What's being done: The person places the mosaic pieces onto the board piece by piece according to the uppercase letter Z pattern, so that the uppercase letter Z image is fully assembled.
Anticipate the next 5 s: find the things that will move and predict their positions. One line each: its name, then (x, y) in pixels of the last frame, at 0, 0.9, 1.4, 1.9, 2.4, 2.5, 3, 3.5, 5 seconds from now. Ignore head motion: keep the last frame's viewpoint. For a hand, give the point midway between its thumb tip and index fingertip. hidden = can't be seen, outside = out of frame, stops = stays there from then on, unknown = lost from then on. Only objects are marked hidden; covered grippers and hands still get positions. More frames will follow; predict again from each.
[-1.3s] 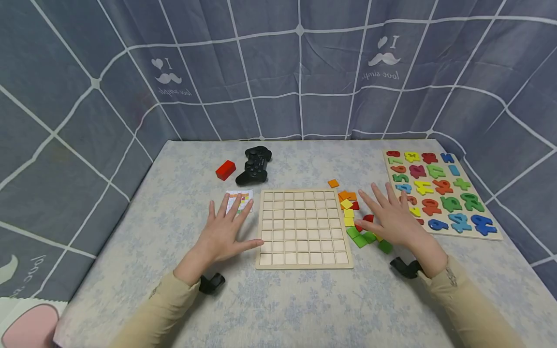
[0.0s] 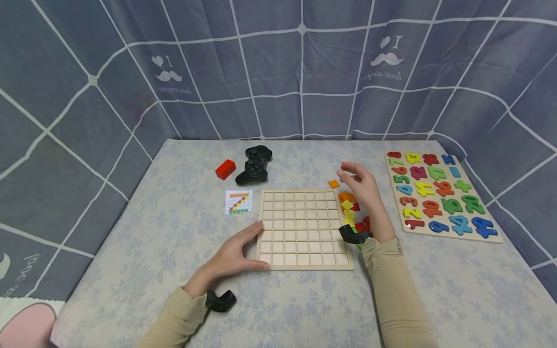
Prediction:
orange square tile: (345, 195) (345, 195) (344, 195) (344, 194) (310, 194) (301, 196) (278, 205) stops
right hand: (338, 168) (343, 189) (341, 191) (340, 192) (310, 191) (301, 194) (276, 201) (301, 180) (332, 180)

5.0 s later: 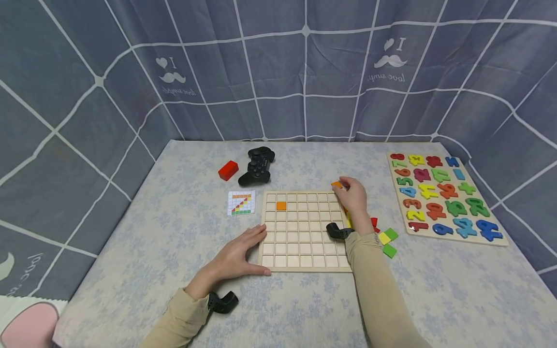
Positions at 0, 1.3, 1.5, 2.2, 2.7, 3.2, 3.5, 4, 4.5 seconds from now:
orange square tile: (337, 185) (322, 190) (310, 195) (291, 206) stops
right hand: (334, 181) (323, 184) (310, 188) (290, 201) (319, 183) (345, 183) (350, 187) (351, 191) (352, 195)

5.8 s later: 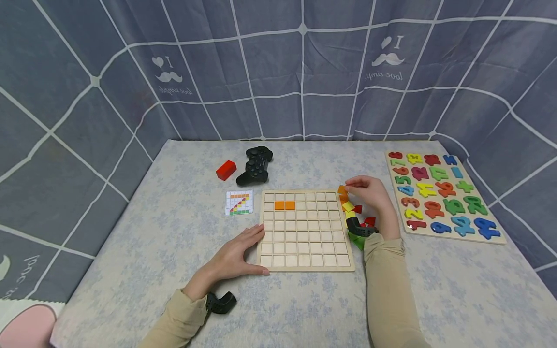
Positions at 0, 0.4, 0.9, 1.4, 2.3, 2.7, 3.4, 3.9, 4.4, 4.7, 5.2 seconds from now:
orange square tile: (343, 190) (321, 191) (302, 204) stops
right hand: (344, 186) (322, 186) (300, 197) (304, 195) (334, 183) (341, 185) (342, 189) (343, 193) stops

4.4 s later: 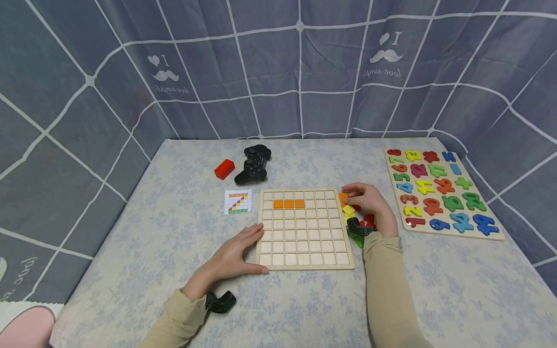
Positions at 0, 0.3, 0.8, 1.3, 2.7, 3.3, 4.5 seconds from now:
orange square tile: (344, 197) (344, 197) (345, 196) (340, 187) (310, 203) stops
right hand: (341, 194) (341, 195) (341, 194) (339, 186) (325, 188) (341, 188) (343, 198)

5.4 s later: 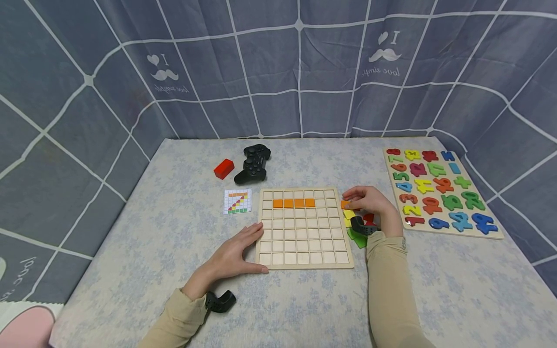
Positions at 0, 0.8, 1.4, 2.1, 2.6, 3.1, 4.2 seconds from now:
orange square tile: (346, 204) (347, 204) (332, 195) (321, 203) stops
right hand: (342, 202) (343, 202) (332, 190) (319, 199) (319, 189) (336, 178) (350, 201)

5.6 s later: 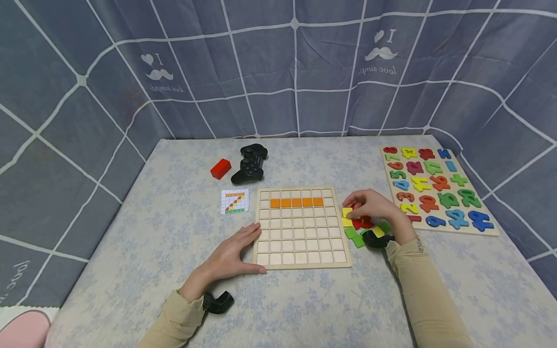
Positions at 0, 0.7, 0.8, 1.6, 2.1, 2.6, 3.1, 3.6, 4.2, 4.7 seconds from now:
yellow square tile: (347, 212) (329, 208) (325, 210) (319, 211) stops
right hand: (343, 212) (327, 204) (324, 205) (326, 202) (341, 195) (344, 200) (344, 206) stops

